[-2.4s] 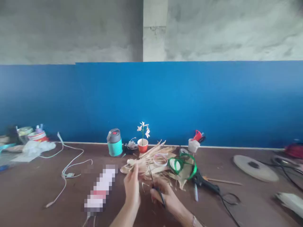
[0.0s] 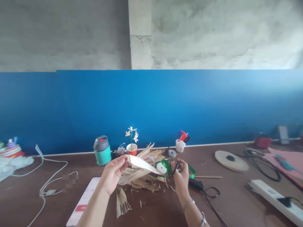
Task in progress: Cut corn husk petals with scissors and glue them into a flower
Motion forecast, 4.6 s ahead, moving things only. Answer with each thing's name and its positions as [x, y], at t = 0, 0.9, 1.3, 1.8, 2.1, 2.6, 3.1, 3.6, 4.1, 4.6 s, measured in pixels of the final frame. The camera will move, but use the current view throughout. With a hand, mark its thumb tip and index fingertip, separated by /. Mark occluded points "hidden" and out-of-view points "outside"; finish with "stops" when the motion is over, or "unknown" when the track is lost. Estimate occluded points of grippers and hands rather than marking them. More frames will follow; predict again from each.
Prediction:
black-handled scissors: [177, 167] [170, 165] [160, 181] [164, 173] [165, 172] [158, 180] [161, 174] [158, 176] [153, 188] [154, 186]
long tapered corn husk: [143, 165] [139, 163] [142, 178] [151, 166] [153, 165] [147, 173] [143, 200] [144, 204] [135, 177] [134, 186]
left hand: [126, 160]/[126, 157] [115, 160]/[114, 153] [124, 161]/[124, 155] [105, 198]/[112, 190] outside [140, 160]/[143, 161] [152, 181]/[156, 179] [150, 180]/[151, 184] [135, 171]/[137, 176] [138, 172]/[139, 179]
right hand: [171, 163]/[176, 160] [173, 160]/[163, 165] [156, 191]/[151, 185] [157, 178]/[156, 177] [158, 177]/[156, 175] [149, 187]/[149, 177] [152, 176]/[154, 173] [149, 179]/[156, 179] [147, 195]/[146, 190] [146, 193]/[147, 191]

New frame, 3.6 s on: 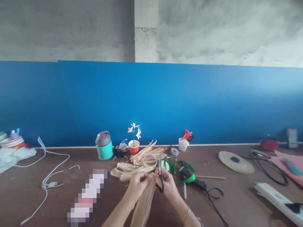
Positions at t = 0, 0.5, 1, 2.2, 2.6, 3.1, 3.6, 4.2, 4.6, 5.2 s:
black-handled scissors: [160, 174] [155, 186] [155, 184] [167, 169] [157, 176] [159, 177] [158, 176] [157, 175] [142, 194] [143, 192]
long tapered corn husk: [145, 201] [137, 174] [136, 182] [143, 166] [138, 168] [139, 168] [138, 170] [124, 170] [109, 183] [111, 184]
left hand: [152, 177]/[152, 182] [137, 168]/[138, 173] [140, 169]/[140, 175] [155, 183]/[156, 185] [149, 174]/[149, 177] [150, 177]/[151, 174] [150, 177]/[152, 178] [140, 171]/[142, 170] [128, 170]/[130, 170] [131, 173]/[129, 170]
right hand: [151, 177]/[158, 177] [148, 192]/[147, 187] [147, 191]/[148, 188] [158, 170]/[162, 167] [148, 180]/[153, 174] [149, 181]/[153, 175] [151, 181]/[152, 175] [149, 179]/[151, 177] [138, 201]/[136, 202] [136, 200]/[138, 198]

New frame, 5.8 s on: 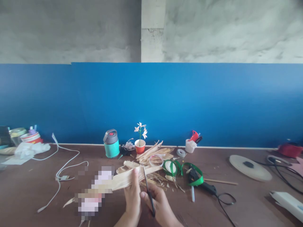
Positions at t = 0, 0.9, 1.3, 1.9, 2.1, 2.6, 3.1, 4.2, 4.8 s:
black-handled scissors: [148, 191] [163, 178] [163, 177] [162, 178] [161, 178] [162, 178] [160, 180] [161, 179] [162, 176]
long tapered corn husk: [117, 182] [143, 166] [144, 168] [144, 165] [145, 165] [146, 168] [144, 169] [143, 169] [132, 168]
left hand: [135, 170]/[132, 167] [155, 176]/[155, 172] [155, 177]/[157, 173] [156, 175]/[157, 172] [157, 176]/[157, 173] [155, 179]/[157, 175] [153, 176]/[154, 175] [157, 179]/[157, 175] [145, 168]/[145, 167]
right hand: [140, 196]/[144, 197] [153, 184]/[157, 177] [154, 184]/[157, 178] [153, 184]/[156, 178] [153, 185]/[156, 179] [154, 184]/[157, 179] [151, 186]/[156, 179] [152, 185]/[157, 180] [155, 180]/[156, 180]

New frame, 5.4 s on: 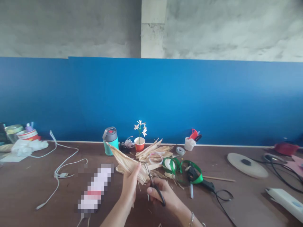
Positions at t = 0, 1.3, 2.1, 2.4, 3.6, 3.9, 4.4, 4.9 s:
long tapered corn husk: [129, 164] [129, 162] [130, 161] [130, 161] [131, 161] [125, 159] stops
left hand: [141, 164]/[142, 163] [142, 162]/[140, 168] [141, 163]/[140, 166] [141, 164]/[142, 166] [140, 166]/[141, 171] [137, 162]/[138, 164] stops
right hand: [148, 189]/[148, 189] [148, 190]/[150, 193] [149, 195]/[151, 196] [149, 196]/[152, 199] [150, 200]/[154, 200] stops

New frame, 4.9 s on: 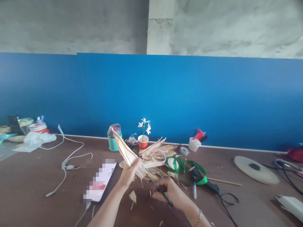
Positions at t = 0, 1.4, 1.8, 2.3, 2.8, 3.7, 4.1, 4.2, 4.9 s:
black-handled scissors: [158, 188] [158, 187] [157, 187] [157, 187] [157, 187] [157, 185] [164, 174] [162, 175] [161, 180]
long tapered corn husk: [129, 156] [128, 157] [127, 157] [127, 159] [126, 160] [126, 160] [135, 163] [137, 164] [143, 165]
left hand: [142, 159]/[142, 161] [143, 160]/[143, 160] [143, 161]/[142, 165] [143, 162]/[141, 171] [142, 162]/[141, 172] [140, 160]/[139, 171] [147, 165]/[149, 171] [150, 167]/[152, 170] [151, 168]/[151, 170]
right hand: [151, 196]/[155, 198] [150, 196]/[154, 196] [150, 195]/[153, 195] [149, 195]/[153, 194] [149, 194]/[153, 194] [151, 190]/[153, 190] [155, 177]/[156, 173] [157, 178]/[156, 176] [154, 183]/[157, 185]

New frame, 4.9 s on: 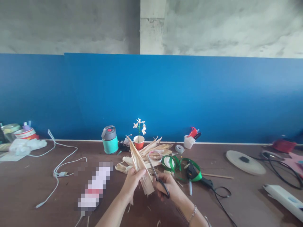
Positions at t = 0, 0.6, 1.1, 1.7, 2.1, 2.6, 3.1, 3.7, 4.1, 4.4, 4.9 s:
black-handled scissors: [158, 179] [154, 184] [154, 185] [154, 185] [156, 182] [151, 187] stops
long tapered corn husk: [140, 166] [131, 161] [133, 163] [134, 164] [126, 158] [129, 160] stops
left hand: [147, 169]/[148, 171] [135, 161]/[134, 160] [139, 166]/[138, 163] [139, 167]/[138, 166] [132, 159]/[131, 161] [135, 160]/[134, 162] stops
right hand: [151, 183]/[154, 185] [157, 192]/[152, 191] [159, 190]/[154, 190] [160, 189]/[156, 191] [151, 188]/[151, 189] [147, 193]/[146, 194] [147, 190]/[150, 195] [146, 189]/[150, 193] [145, 191]/[151, 195] [145, 192]/[151, 195] [146, 193]/[151, 198]

